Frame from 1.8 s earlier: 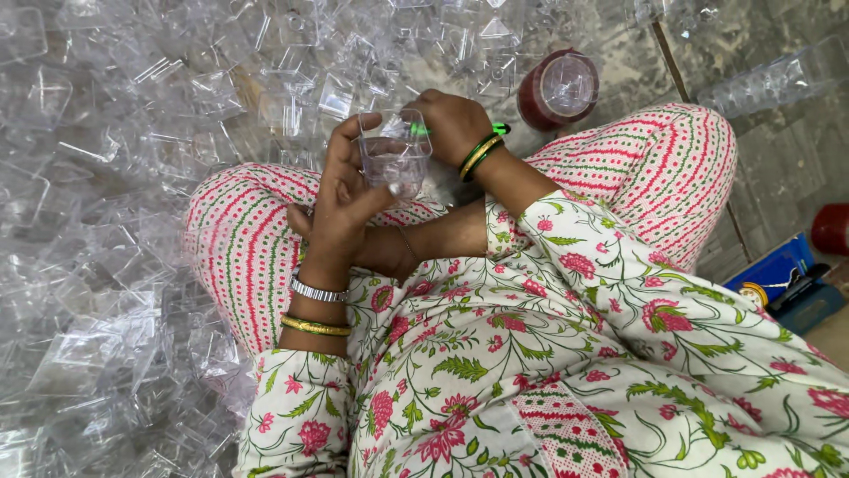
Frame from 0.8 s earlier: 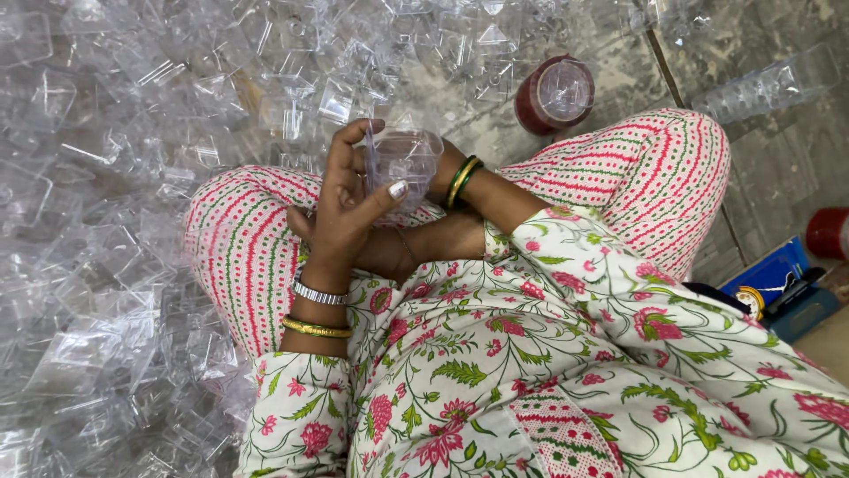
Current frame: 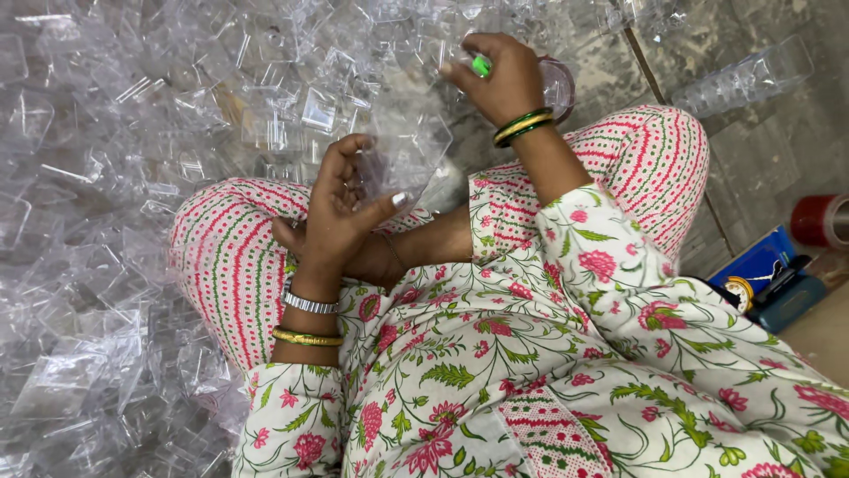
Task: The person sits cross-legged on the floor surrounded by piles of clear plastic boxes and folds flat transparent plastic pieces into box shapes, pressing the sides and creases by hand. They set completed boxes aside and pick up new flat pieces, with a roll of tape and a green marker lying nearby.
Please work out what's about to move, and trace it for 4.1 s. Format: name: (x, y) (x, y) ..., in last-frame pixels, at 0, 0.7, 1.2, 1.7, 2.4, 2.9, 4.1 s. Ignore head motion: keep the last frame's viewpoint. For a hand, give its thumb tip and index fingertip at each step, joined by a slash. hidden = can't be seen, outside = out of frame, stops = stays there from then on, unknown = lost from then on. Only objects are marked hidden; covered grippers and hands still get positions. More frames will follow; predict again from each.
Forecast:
green-handled cutter: (482, 66) (462, 93) (468, 113) (481, 96) (463, 101) (490, 106) hidden
stack of clear plastic boxes: (402, 157) (382, 159) (389, 147) (389, 144) (376, 135) (370, 126) (414, 159)
left hand: (398, 202)/(370, 141) (401, 183)/(359, 122) (402, 189)/(365, 126) (398, 190)/(360, 124) (393, 179)/(314, 121) (389, 180)/(289, 129) (416, 206)/(368, 129)
right hand: (446, 78)/(457, 49) (447, 114)/(457, 95) (424, 126)/(418, 106) (432, 105)/(423, 78) (413, 136)/(420, 44) (437, 117)/(442, 31) (438, 102)/(430, 115)

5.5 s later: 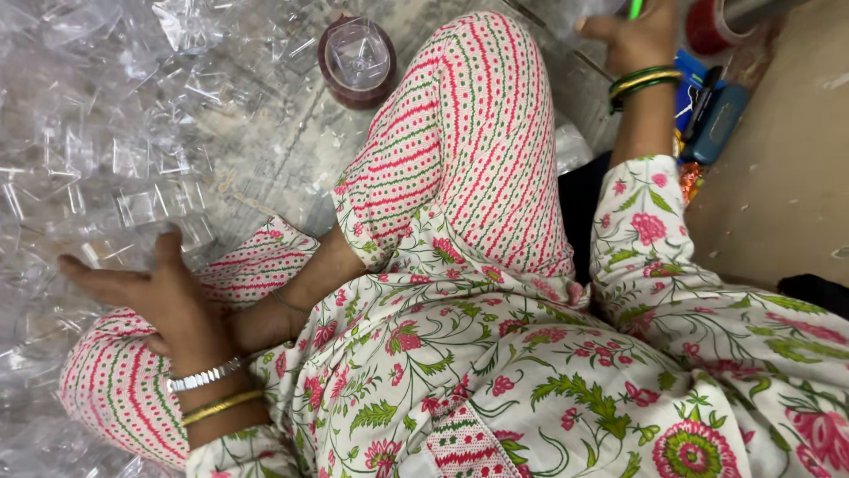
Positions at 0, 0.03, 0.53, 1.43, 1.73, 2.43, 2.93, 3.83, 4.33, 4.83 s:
green-handled cutter: (625, 15) (628, 14) (613, 27) (311, 115) (300, 73) (275, 172) (255, 149) (285, 171) (272, 120) (266, 117)
stack of clear plastic boxes: (577, 26) (584, 23) outside stops
stack of clear plastic boxes: hidden hidden hidden hidden hidden (215, 227) (235, 244) (197, 243) (178, 234) (248, 217)
left hand: (173, 240)/(69, 261) (168, 239)/(65, 261) (234, 216)/(193, 194) (175, 240)/(156, 223) (204, 233)/(177, 209) (258, 244)/(175, 195) (194, 234)/(206, 197) (141, 254)/(168, 218) (173, 230)/(163, 223) (257, 237)/(213, 192)

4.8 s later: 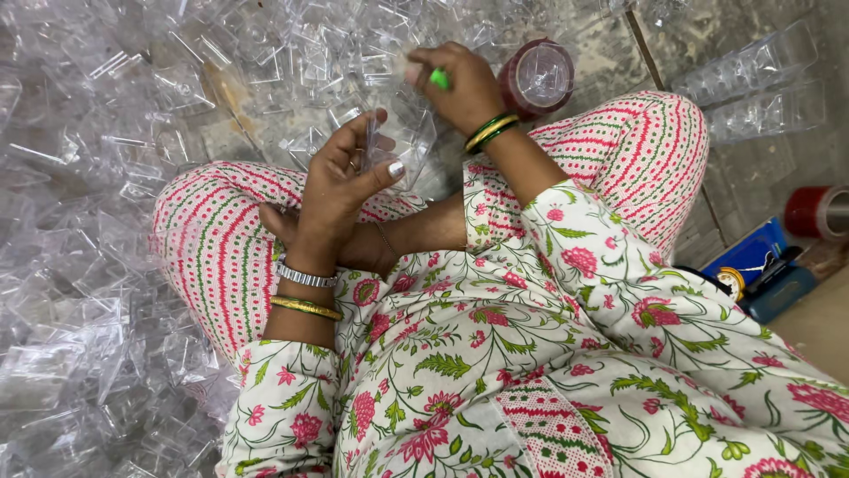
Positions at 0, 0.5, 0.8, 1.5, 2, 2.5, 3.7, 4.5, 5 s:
green-handled cutter: (440, 80) (471, 57) (434, 105) (441, 113) (443, 113) (463, 97) (426, 117) (422, 134) (454, 111)
stack of clear plastic boxes: (395, 149) (383, 152) (374, 140) (380, 135) (371, 124) (377, 128) (353, 124) (389, 194) (349, 167)
left hand: (397, 170)/(378, 112) (394, 168)/(373, 118) (384, 166)/(347, 91) (394, 179)/(363, 100) (387, 171)/(347, 89) (382, 173)/(339, 87) (350, 144)/(313, 89) (353, 144)/(398, 161) (296, 123)/(355, 126)
right hand: (409, 87)/(409, 67) (421, 66)/(441, 43) (400, 118)/(405, 122) (399, 144)/(382, 51) (406, 137)/(391, 87) (430, 133)/(406, 53) (391, 160)/(377, 93) (415, 113)/(414, 130) (428, 89)/(434, 106)

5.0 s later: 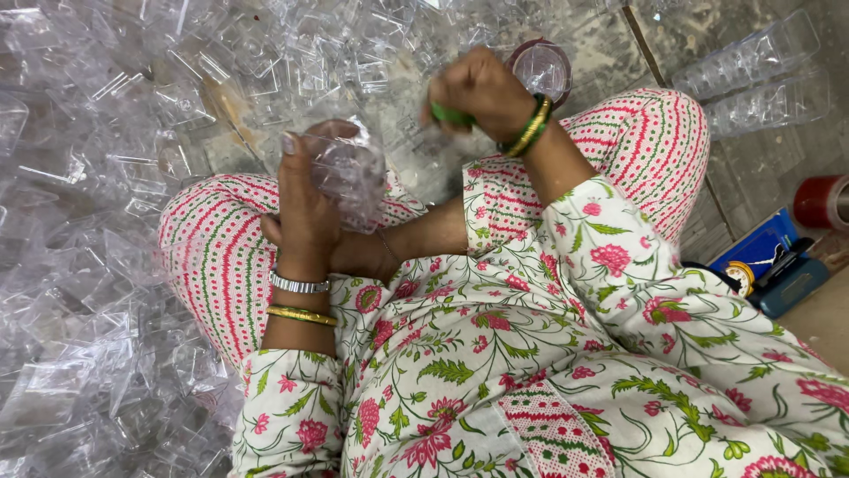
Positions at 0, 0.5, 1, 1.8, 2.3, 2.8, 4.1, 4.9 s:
green-handled cutter: (451, 116) (432, 92) (430, 92) (459, 101) (464, 105) (471, 101) (456, 121) (520, 65)
stack of clear plastic boxes: (348, 175) (354, 160) (344, 166) (382, 144) (391, 152) (391, 159) (355, 197) (421, 129)
left hand: (294, 135)/(353, 134) (270, 133)/(343, 105) (282, 132)/(337, 114) (383, 160)/(357, 107) (384, 163)/(357, 103) (369, 150)/(364, 105) (305, 175)/(353, 136) (430, 156)/(407, 103)
right hand: (424, 95)/(431, 111) (402, 89)/(393, 64) (416, 98)/(409, 70) (425, 54)/(411, 59) (427, 95)/(398, 74) (426, 100)/(406, 72) (434, 118)/(400, 66) (495, 12)/(497, 21)

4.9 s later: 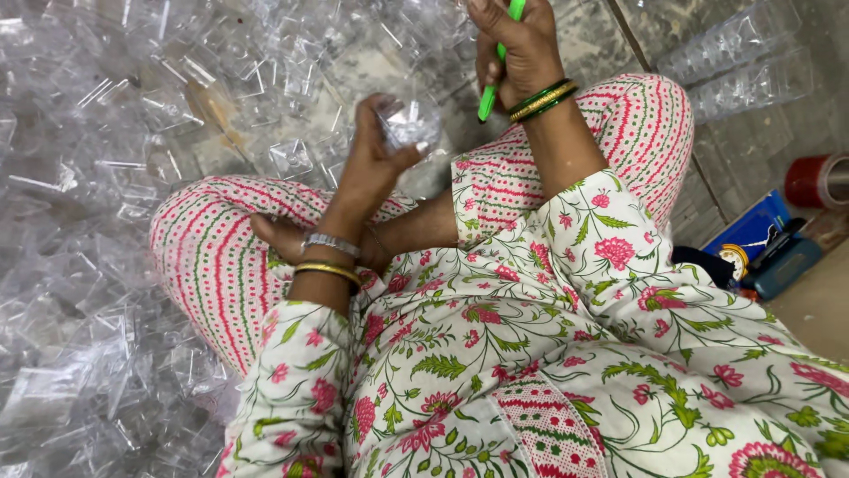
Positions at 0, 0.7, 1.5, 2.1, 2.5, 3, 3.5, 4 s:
green-handled cutter: (501, 56) (396, 142) (380, 142) (370, 142) (388, 124) (411, 101) (410, 108) (408, 107)
clear plastic box: (444, 20) (332, 152) (329, 162) (316, 157) (311, 158) (305, 156) (315, 152) (330, 143)
left hand: (419, 152)/(393, 100) (265, 124)/(323, 122) (266, 131)/(309, 164) (236, 140)/(286, 156) (244, 159)/(283, 158) (248, 159)/(276, 155) (259, 148)/(292, 150) (294, 132)/(320, 145)
right hand: (474, 4)/(477, 13) (370, 184)/(329, 98) (357, 134)/(369, 132) (364, 127)/(372, 151) (354, 133)/(366, 157) (375, 101)/(389, 117) (380, 124)/(372, 119) (362, 116)/(361, 104)

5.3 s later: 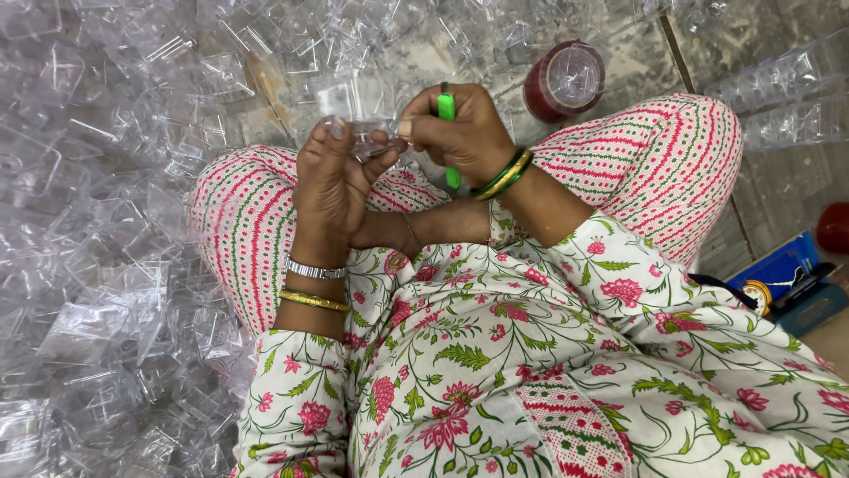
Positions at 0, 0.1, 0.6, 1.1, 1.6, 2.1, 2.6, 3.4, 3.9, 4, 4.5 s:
green-handled cutter: (448, 133) (465, 116) (446, 120) (444, 135) (446, 124) (506, 89) (524, 109) (544, 65) (545, 63) (549, 61) (533, 74)
clear plastic box: (361, 117) (354, 116) (385, 124) (385, 130) (387, 131) (447, 121) hidden hidden hidden hidden hidden
left hand: (345, 125)/(353, 127) (342, 126)/(351, 128) (367, 134)/(371, 121) (366, 134)/(370, 93) (371, 133)/(379, 104) (379, 137)/(384, 94) (399, 144)/(394, 123) (397, 141)/(414, 98) (383, 120)/(390, 93) (378, 105)/(375, 80) (411, 91)/(426, 75)
right hand: (414, 120)/(415, 121) (421, 93)/(425, 100) (404, 143)/(390, 77) (414, 148)/(393, 73) (408, 147)/(405, 93) (465, 119)/(470, 107) (504, 142)/(505, 123) (512, 66)/(513, 56) (511, 59)/(511, 51) (510, 53)/(513, 45) (490, 76)/(486, 68)

